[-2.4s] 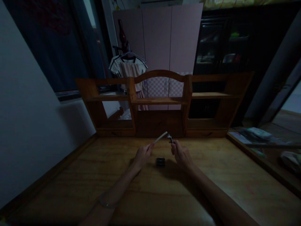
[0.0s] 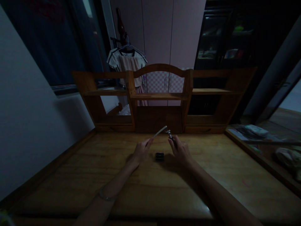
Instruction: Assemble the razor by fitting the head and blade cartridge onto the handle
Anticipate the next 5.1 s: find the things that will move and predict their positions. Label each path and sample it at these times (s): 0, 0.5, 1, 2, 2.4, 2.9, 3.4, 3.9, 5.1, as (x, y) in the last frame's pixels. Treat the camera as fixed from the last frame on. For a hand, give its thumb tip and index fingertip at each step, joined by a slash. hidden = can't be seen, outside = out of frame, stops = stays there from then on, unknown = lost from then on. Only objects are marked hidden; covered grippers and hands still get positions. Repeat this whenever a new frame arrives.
white toothbrush: (156, 135) (157, 137) stops
left hand: (152, 140)/(152, 147) (153, 141)/(152, 148) (156, 142)/(156, 148) (155, 142)/(155, 149) (156, 144)/(157, 145) (157, 144)/(158, 144) (157, 144)/(157, 148) (157, 145)/(156, 150) (157, 145)/(156, 152)

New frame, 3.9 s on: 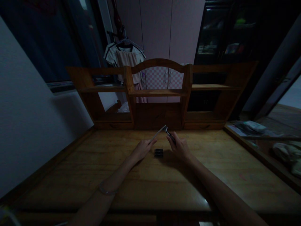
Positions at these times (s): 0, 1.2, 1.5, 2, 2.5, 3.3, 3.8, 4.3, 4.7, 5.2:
white toothbrush: (156, 135) (156, 136) (156, 136) (157, 136) (157, 135) (157, 135) (160, 140) (157, 136) stops
left hand: (156, 141)/(155, 147) (156, 141)/(155, 148) (157, 142)/(156, 147) (157, 142)/(155, 148) (157, 141)/(156, 148) (158, 142)/(156, 149) (160, 145)/(157, 153) (158, 142)/(154, 149) stops
right hand: (169, 139)/(169, 136) (169, 140)/(168, 138) (169, 139)/(170, 137) (170, 139)/(170, 136) (171, 138)/(170, 136) (171, 138)/(170, 136) (174, 136)/(172, 134) (173, 136)/(172, 135) stops

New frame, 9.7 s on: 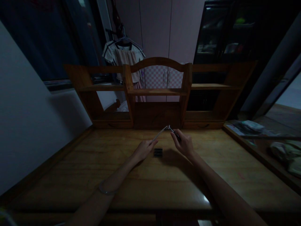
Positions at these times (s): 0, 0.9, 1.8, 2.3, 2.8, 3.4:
white toothbrush: (157, 136) (155, 133) (156, 134) (156, 134) (157, 138) (152, 131)
left hand: (157, 141)/(156, 147) (155, 139)/(152, 147) (156, 140)/(154, 146) (156, 140)/(155, 145) (157, 141)/(156, 146) (154, 138)/(154, 141)
right hand: (173, 135)/(172, 133) (171, 136)/(170, 135) (172, 136)/(171, 135) (173, 136)/(172, 135) (174, 138)/(174, 138) (174, 137)/(175, 138)

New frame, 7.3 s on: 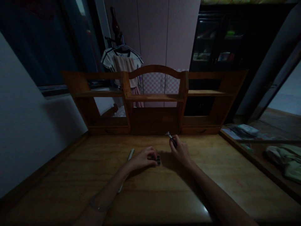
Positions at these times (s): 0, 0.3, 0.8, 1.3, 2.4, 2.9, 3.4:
black and silver razor handle: (172, 139) (172, 141) (172, 140) (169, 143) (165, 149) (166, 150) hidden
dark razor blade cartridge: (158, 162) (157, 162) (156, 150) (154, 141) (158, 144) stops
left hand: (158, 165)/(157, 161) (159, 164)/(158, 162) (156, 149)/(156, 149) (153, 142)/(154, 142) (156, 146)/(158, 140) (157, 147)/(159, 143) (156, 147)/(158, 143)
right hand: (172, 141)/(171, 140) (171, 142)/(170, 141) (172, 142)/(170, 141) (169, 143)/(167, 149) (164, 149)/(170, 157) (164, 150)/(173, 157) unknown

